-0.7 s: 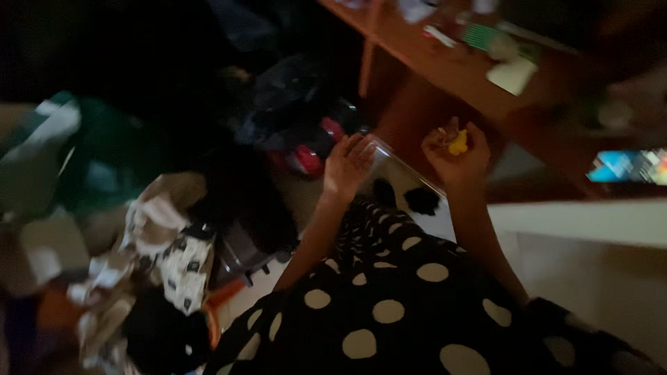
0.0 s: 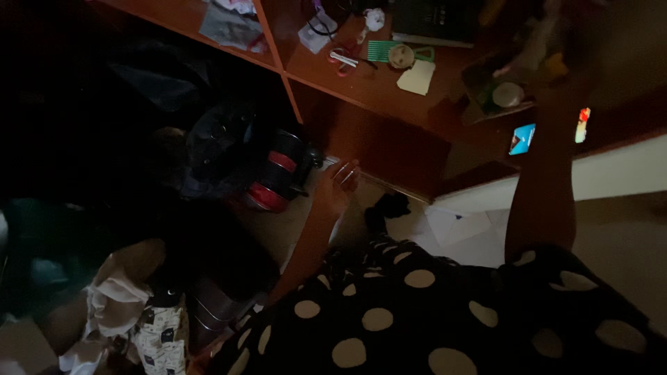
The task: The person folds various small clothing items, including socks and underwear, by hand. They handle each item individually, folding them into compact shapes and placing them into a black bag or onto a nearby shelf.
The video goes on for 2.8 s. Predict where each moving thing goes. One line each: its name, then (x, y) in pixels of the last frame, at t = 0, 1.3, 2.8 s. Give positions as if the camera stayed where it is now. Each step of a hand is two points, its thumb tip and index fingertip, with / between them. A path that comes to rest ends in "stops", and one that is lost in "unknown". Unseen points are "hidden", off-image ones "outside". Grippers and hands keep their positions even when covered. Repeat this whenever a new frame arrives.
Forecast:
black plastic bag: (216, 146) (216, 146) (195, 136)
left hand: (335, 163)/(345, 161) (265, 200)/(272, 192) (262, 108)/(257, 135)
right hand: (578, 39)/(569, 40) (292, 150)/(286, 143) (273, 153)/(276, 153)

